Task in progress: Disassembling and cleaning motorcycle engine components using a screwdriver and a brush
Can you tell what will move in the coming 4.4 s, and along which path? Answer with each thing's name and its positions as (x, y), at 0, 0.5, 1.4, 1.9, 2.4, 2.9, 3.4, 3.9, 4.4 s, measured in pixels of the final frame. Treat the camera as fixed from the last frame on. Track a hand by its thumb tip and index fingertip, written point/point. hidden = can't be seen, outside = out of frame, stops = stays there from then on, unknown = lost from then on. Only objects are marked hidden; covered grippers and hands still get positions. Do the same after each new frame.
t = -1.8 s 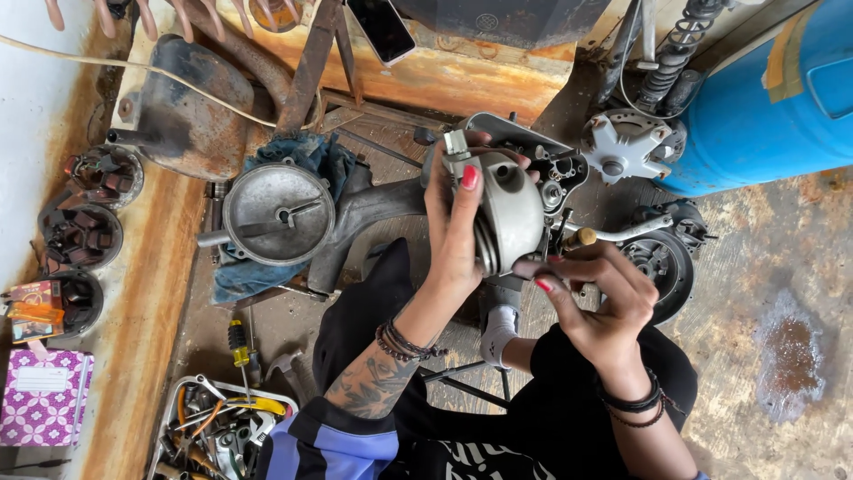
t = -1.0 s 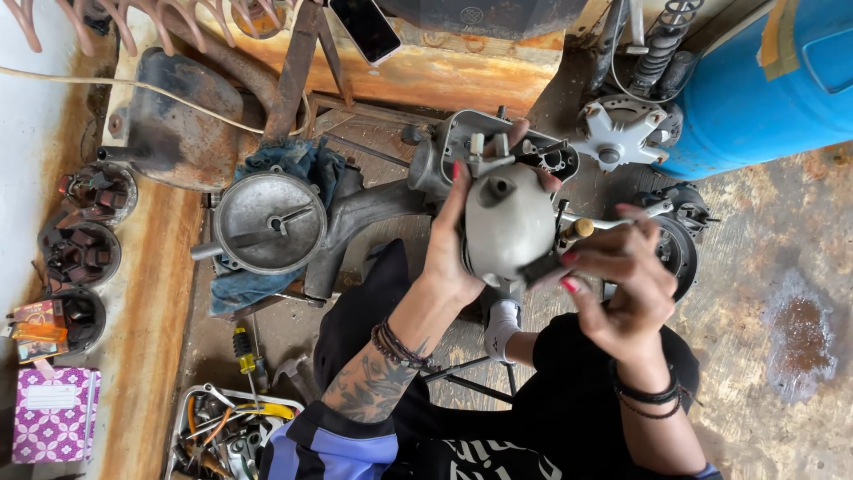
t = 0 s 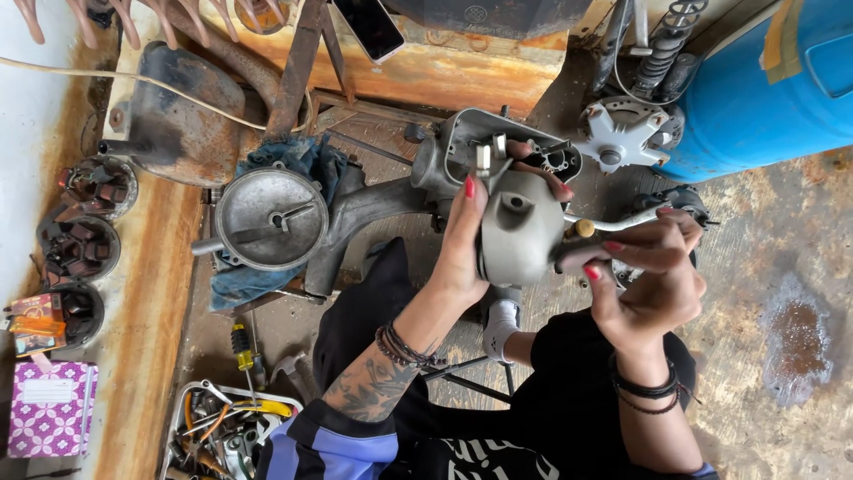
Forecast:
silver metal gear selector housing: (517, 223) (515, 228) (516, 220) (522, 222) (498, 221) (504, 225) (507, 222) (526, 227) (531, 248)
red-handled cleaning brush: (593, 249) (545, 287) (560, 263) (581, 251) (559, 256) (587, 254) (574, 266) (556, 295) (610, 268)
left hand: (473, 182)/(529, 157) (489, 241)/(489, 177) (546, 251)/(505, 183) (511, 234)/(510, 160) (450, 168)/(517, 137) (455, 164)/(533, 161) (449, 163)/(537, 140) (463, 183)/(557, 176) (481, 202)/(554, 186)
right hand: (587, 273)/(605, 262) (544, 291)/(572, 284) (553, 272)/(572, 274) (568, 259)/(584, 264) (554, 261)/(570, 252) (555, 289)/(586, 261) (543, 295)/(578, 262) (523, 313)/(568, 286) (566, 300)/(607, 269)

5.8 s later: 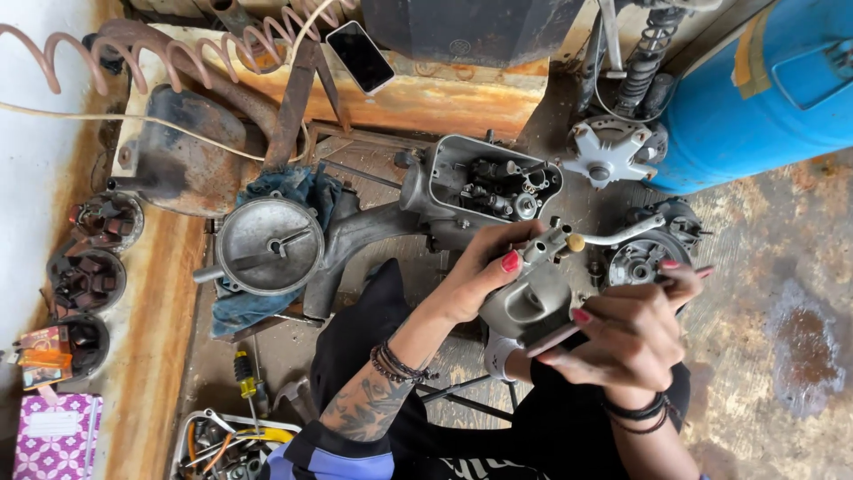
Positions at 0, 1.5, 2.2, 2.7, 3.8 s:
silver metal gear selector housing: (528, 287) (540, 293) (526, 255) (525, 246) (544, 274)
red-handled cleaning brush: (573, 327) (588, 293) (581, 277) (609, 252) (596, 272)
left hand: (520, 262)/(548, 242) (547, 293)/(552, 262) (542, 247)/(533, 247) (547, 257)/(532, 242) (575, 326)/(538, 257)
right hand: (555, 352)/(585, 326) (577, 309)/(595, 285) (559, 296)/(586, 276) (586, 266)/(621, 253) (586, 279)/(602, 269)

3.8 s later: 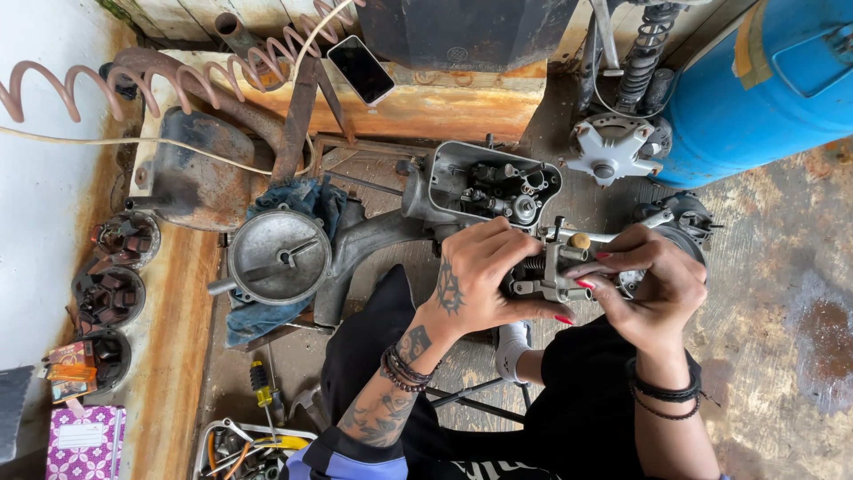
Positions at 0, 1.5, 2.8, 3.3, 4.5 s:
silver metal gear selector housing: (542, 272) (540, 268) (506, 240) (532, 227) (520, 261)
red-handled cleaning brush: (596, 268) (586, 277) (531, 279) (575, 253) (595, 225)
left hand: (575, 322)/(536, 257) (558, 318)/(535, 255) (484, 179)/(482, 194) (492, 236)/(507, 190) (508, 229)/(526, 216)
right hand: (586, 275)/(602, 265) (581, 284)/(600, 282) (481, 297)/(537, 215) (544, 253)/(554, 197) (593, 237)/(610, 233)

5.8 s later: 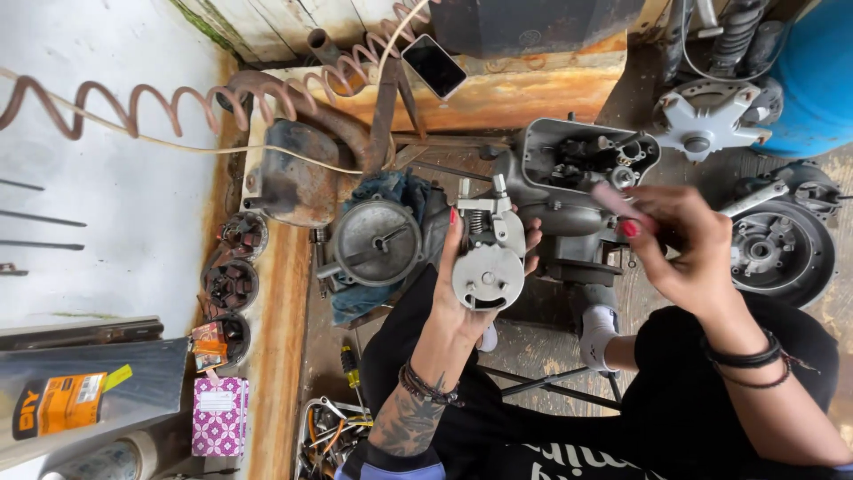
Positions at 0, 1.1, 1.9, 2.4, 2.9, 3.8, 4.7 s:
silver metal gear selector housing: (488, 256) (577, 464) (574, 409) (608, 334) (565, 309) (542, 314) (535, 312)
red-handled cleaning brush: (629, 211) outside outside (643, 425) outside (568, 394) (551, 404)
left hand: (455, 217)/(516, 211) (529, 423)/(594, 402) (541, 362)/(587, 349) (573, 281)/(633, 278) (533, 268)/(578, 252) (510, 267)/(551, 260) (495, 266)/(538, 257)
right hand: (628, 228)/(633, 203) outside outside/(690, 422) (651, 449)/(638, 439) (617, 458)/(598, 454) (567, 427)/(555, 426) (555, 431)/(544, 434)

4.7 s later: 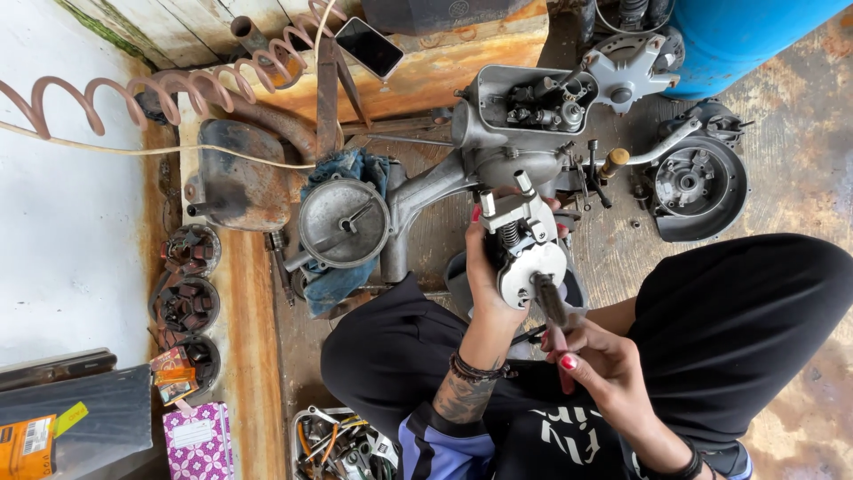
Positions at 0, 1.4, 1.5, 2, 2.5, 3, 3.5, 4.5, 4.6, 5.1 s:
silver metal gear selector housing: (526, 248) (528, 254) (527, 252) (526, 251) (521, 259) (561, 271) (550, 282) (505, 268) (474, 261) (472, 253)
red-handled cleaning brush: (558, 333) (617, 355) (640, 374) (576, 319) (570, 322) (659, 283) (611, 264) (637, 211) (607, 157) (525, 111)
left hand: (480, 211)/(520, 193) (483, 215)/(520, 197) (481, 212)/(521, 195) (483, 218)/(514, 201) (473, 231)/(504, 215) (523, 259)/(547, 232) (508, 290)/(526, 252) (442, 251)/(474, 220) (414, 258)/(443, 216) (412, 257)/(433, 210)
right hand: (568, 356)/(557, 364) (597, 367)/(582, 357) (607, 362)/(586, 348) (592, 343)/(583, 328) (590, 352)/(584, 327) (615, 363)/(633, 283) (573, 356)/(581, 266) (638, 251)/(606, 232) (625, 188)/(605, 164) (541, 119)/(535, 107)

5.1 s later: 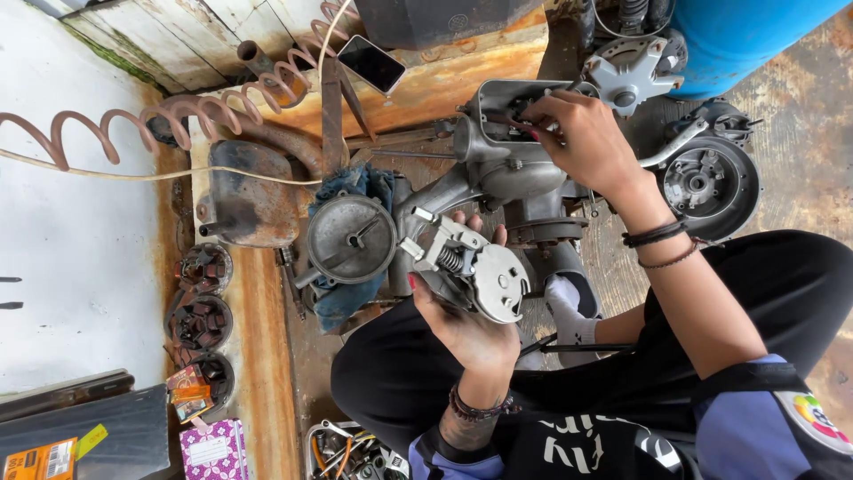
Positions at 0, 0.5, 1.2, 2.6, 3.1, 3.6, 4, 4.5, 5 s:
silver metal gear selector housing: (473, 271) (484, 276) (653, 439) (674, 427) (656, 433) (661, 459) (632, 404) (623, 386) (610, 377)
red-handled cleaning brush: (522, 127) (542, 134) stops
left hand: (414, 277)/(434, 230) (422, 289)/(431, 237) outside/(638, 397) outside/(685, 393) outside/(653, 402) outside/(659, 459) (665, 421)/(625, 394) (648, 394)/(612, 369) (631, 382)/(594, 358)
right hand: (538, 134)/(531, 123) (552, 174)/(553, 138) outside/(649, 383) (700, 473)/(665, 371) outside/(652, 383) outside/(656, 398) (658, 445)/(640, 365) (651, 421)/(632, 349) (643, 410)/(617, 342)

